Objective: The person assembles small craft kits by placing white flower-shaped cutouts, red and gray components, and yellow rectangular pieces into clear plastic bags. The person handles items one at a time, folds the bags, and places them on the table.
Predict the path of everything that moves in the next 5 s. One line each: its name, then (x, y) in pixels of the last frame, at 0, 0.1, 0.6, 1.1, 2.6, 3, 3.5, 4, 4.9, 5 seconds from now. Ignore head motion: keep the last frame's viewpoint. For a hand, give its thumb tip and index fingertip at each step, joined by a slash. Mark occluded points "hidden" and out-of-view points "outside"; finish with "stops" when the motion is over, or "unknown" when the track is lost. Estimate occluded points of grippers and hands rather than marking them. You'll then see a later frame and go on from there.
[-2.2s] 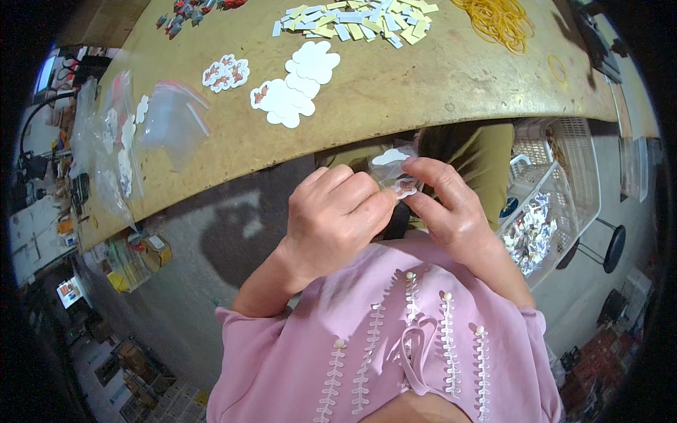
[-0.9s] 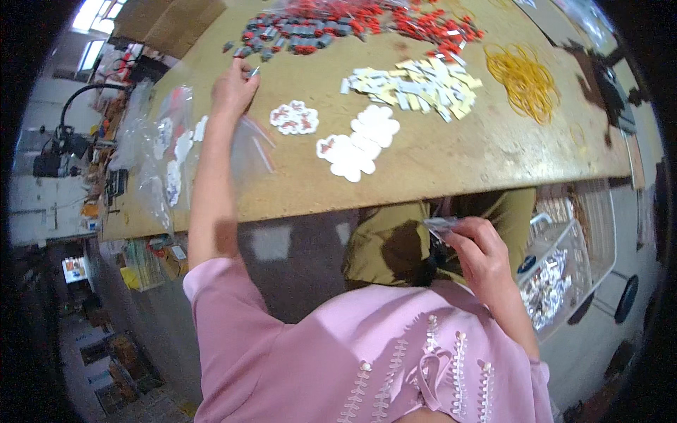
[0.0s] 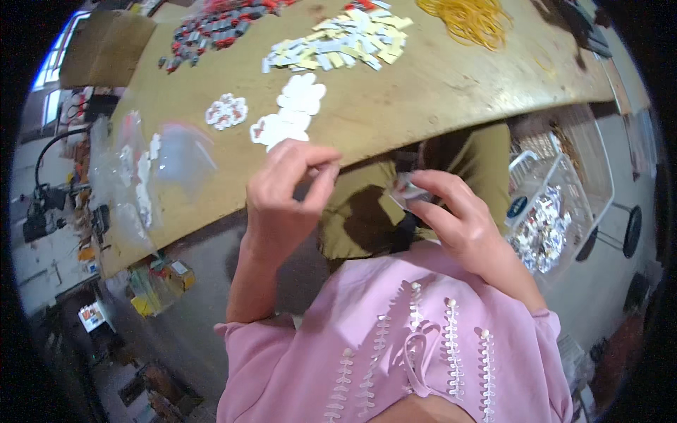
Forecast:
small clear zip bag: (407, 191) (411, 195) (417, 193) (415, 192) (417, 198) (418, 192) (429, 189) (429, 179) (442, 192) (446, 190)
yellow and white rectangular pad: hidden hidden (286, 45) (288, 43) (413, 200) hidden hidden hidden hidden hidden
metal pin with red tip: hidden hidden hidden hidden hidden hidden outside (415, 148) hidden hidden
left hand: (333, 168)/(337, 155) (281, 120)/(281, 111) (256, 65)/(250, 59) (286, 49)/(283, 44) (395, 207)/(403, 191) (354, 144)/(352, 139) (299, 5)/outside (395, 130)/(402, 120) (421, 126)/(426, 118) (442, 61)/(442, 56)
right hand: (422, 223)/(418, 202) (427, 220)/(421, 205) (435, 211)/(424, 198) (434, 211)/(424, 198) (422, 225)/(424, 208) (435, 219)/(427, 201) (447, 210)/(443, 197) (443, 212)/(444, 194) (457, 219)/(458, 201) (459, 214)/(459, 198)

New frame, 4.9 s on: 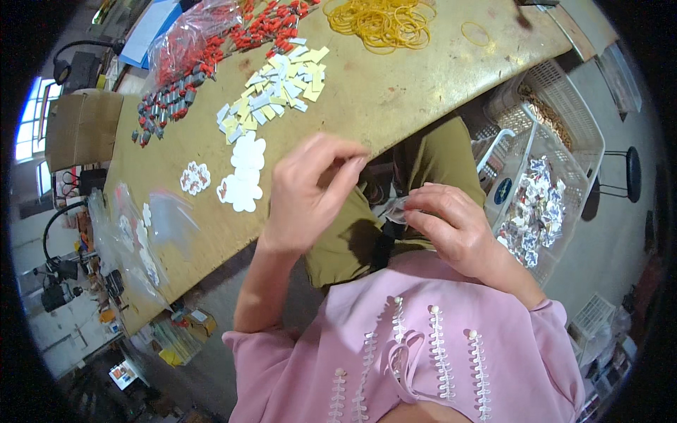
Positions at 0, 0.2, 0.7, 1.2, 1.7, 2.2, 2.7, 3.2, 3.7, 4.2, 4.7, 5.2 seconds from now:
small clear zip bag: (396, 209) (400, 206) (416, 199) (397, 200) (381, 213) (380, 214) (382, 216) (385, 212) (383, 210) (388, 214) (393, 209) (401, 220)
yellow rubber band: hidden hidden (362, 74) (402, 198) (377, 220) hidden hidden hidden hidden hidden (382, 218) (395, 218)
left hand: (353, 155)/(355, 147) (361, 82)/(361, 76) (353, 85)/(345, 85) (381, 211)/(394, 201) (363, 234)/(369, 204) (368, 218)/(368, 211) (369, 213)/(370, 209) (380, 222)/(377, 210) (362, 217)/(359, 214) (366, 222)/(359, 223) (378, 203)/(379, 184) (377, 211)/(379, 191)
right hand: (418, 231)/(413, 215) (419, 225)/(415, 211) (434, 216)/(431, 205) (413, 219)/(407, 208) (404, 231)/(399, 222) (400, 219)/(392, 210) (383, 235)/(381, 221) (390, 224)/(383, 217) (403, 200)/(399, 197) (410, 201)/(406, 201) (423, 236)/(414, 232) (410, 197)/(400, 194)

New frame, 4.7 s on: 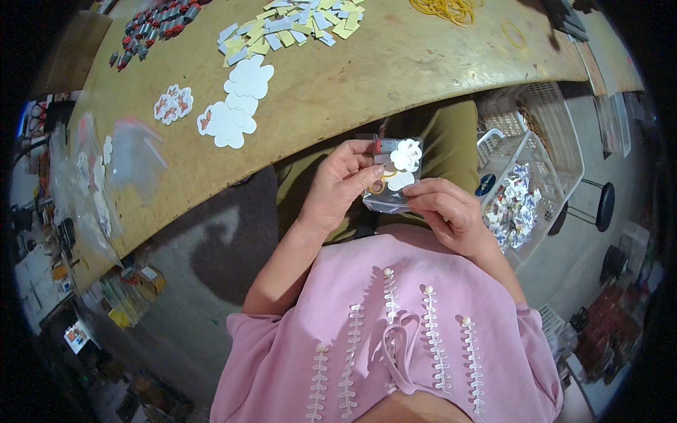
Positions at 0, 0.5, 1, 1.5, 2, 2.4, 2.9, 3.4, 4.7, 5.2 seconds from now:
small clear zip bag: (394, 174) (398, 188) hidden hidden hidden hidden hidden hidden hidden hidden
small clear zip bag: hidden hidden hidden (153, 151) (284, 193) (351, 182) (361, 173) (364, 186) (349, 193) (348, 195)
gray motor with red tip: (385, 146) (391, 158) hidden hidden hidden hidden hidden hidden hidden hidden
white flower-shaped cutout: (251, 76) (251, 76) (251, 76) (251, 76) (251, 76) (251, 76) (251, 76) (251, 76) (271, 130) (270, 138)
left hand: (378, 166)/(380, 147) (374, 175)/(379, 154) (314, 189)/(315, 184) (157, 162)/(154, 166) (256, 194)/(248, 197) (348, 197)/(331, 182) (340, 174)/(338, 172) (356, 210)/(352, 203) (276, 172)/(266, 128) (261, 150)/(260, 139)
right hand: (420, 209)/(414, 202) (414, 166)/(400, 162) (533, 190)/(532, 181) (461, 164)/(455, 156) (309, 191)/(310, 187) (352, 183)/(359, 196) (362, 179)/(372, 195) (391, 211)/(379, 190) (384, 199)/(373, 186) (381, 202)/(365, 187)

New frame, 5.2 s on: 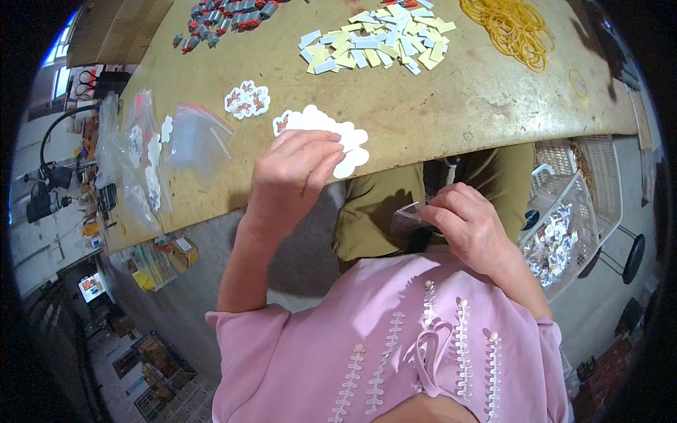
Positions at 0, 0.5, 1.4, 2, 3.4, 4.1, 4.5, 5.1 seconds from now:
small clear zip bag: (408, 217) (412, 193) (420, 205) (416, 209) (389, 202) (399, 209) (412, 204) (428, 198)
white flower-shaped cutout: (347, 154) (366, 168) (413, 206) hidden hidden hidden hidden hidden
flower cutout with red print: (287, 125) (287, 125) (287, 125) (279, 129) hidden (397, 211) hidden hidden
left hand: (333, 161)/(335, 150) (352, 177)/(348, 169) (399, 206)/(399, 201) (282, 142)/(294, 122) (318, 202)/(298, 178) (384, 217)/(378, 212) (390, 221)/(394, 205) (262, 25)/(251, 12)
right hand: (436, 228)/(425, 212) (431, 219)/(426, 200) (424, 224)/(414, 209) (438, 218)/(429, 211) (415, 229)/(412, 213) (407, 232)/(406, 219) (412, 234)/(408, 217) (439, 218)/(433, 207)

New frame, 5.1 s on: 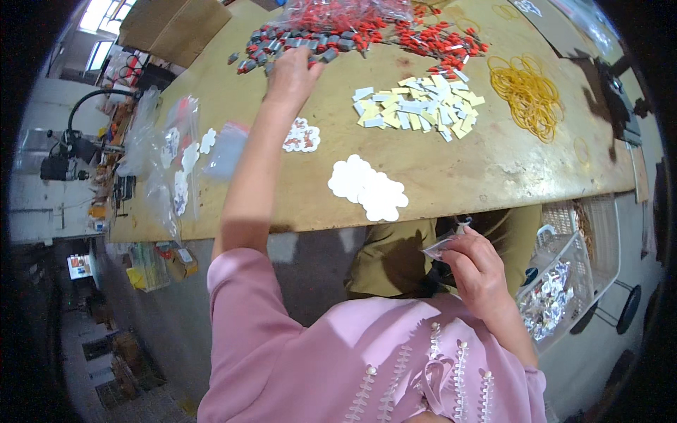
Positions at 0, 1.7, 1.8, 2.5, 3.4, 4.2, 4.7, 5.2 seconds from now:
small clear zip bag: (442, 249) (442, 247) (443, 246) (454, 239) (469, 240) (486, 237) (486, 233) (491, 233)
yellow and white rectangular pad: hidden (359, 114) (359, 114) (448, 240) hidden hidden hidden hidden
metal pin with red tip: hidden hidden hidden hidden (434, 65) (494, 226) hidden hidden
left hand: (314, 67)/(306, 51) (351, 115)/(348, 108) (351, 114)/(347, 107) (434, 242)/(449, 233) (432, 67)/(429, 58) (483, 222)/(490, 210) (509, 109)/(509, 102) (499, 117)/(499, 112)
right hand: (449, 266)/(445, 257) (453, 265)/(448, 256) (454, 264)/(449, 256) (450, 260)/(451, 247) (477, 261)/(478, 250) (483, 247)/(491, 234) (486, 256)/(492, 246) (497, 254)/(500, 246)

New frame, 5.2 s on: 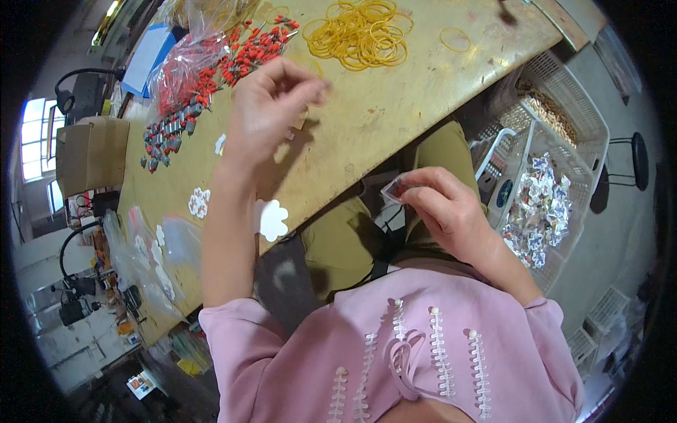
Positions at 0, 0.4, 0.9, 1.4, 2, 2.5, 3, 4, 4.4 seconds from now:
small clear zip bag: (396, 190) (383, 202) (363, 221) (358, 222) (358, 224) (415, 209) hidden hidden hidden
small clear zip bag: hidden hidden hidden hidden hidden hidden (194, 242) (360, 218) (361, 209)
yellow rubber band: (318, 80) (388, 197) (362, 220) hidden hidden hidden hidden hidden hidden
left hand: (321, 84)/(320, 79) (364, 216)/(371, 207) (349, 258)/(349, 218) (338, 226)/(341, 221) (361, 218)/(353, 214) (353, 244)/(346, 244) (201, 246)/(200, 249) (352, 237)/(341, 232) (356, 234)/(348, 241)
right hand: (417, 206)/(410, 198) (389, 219)/(381, 211) (381, 231)/(374, 226) (378, 213)/(376, 204) (379, 212)/(371, 207) (446, 187)/(436, 187) (522, 168)/(518, 164) (348, 224)/(361, 234) (353, 227)/(369, 238)

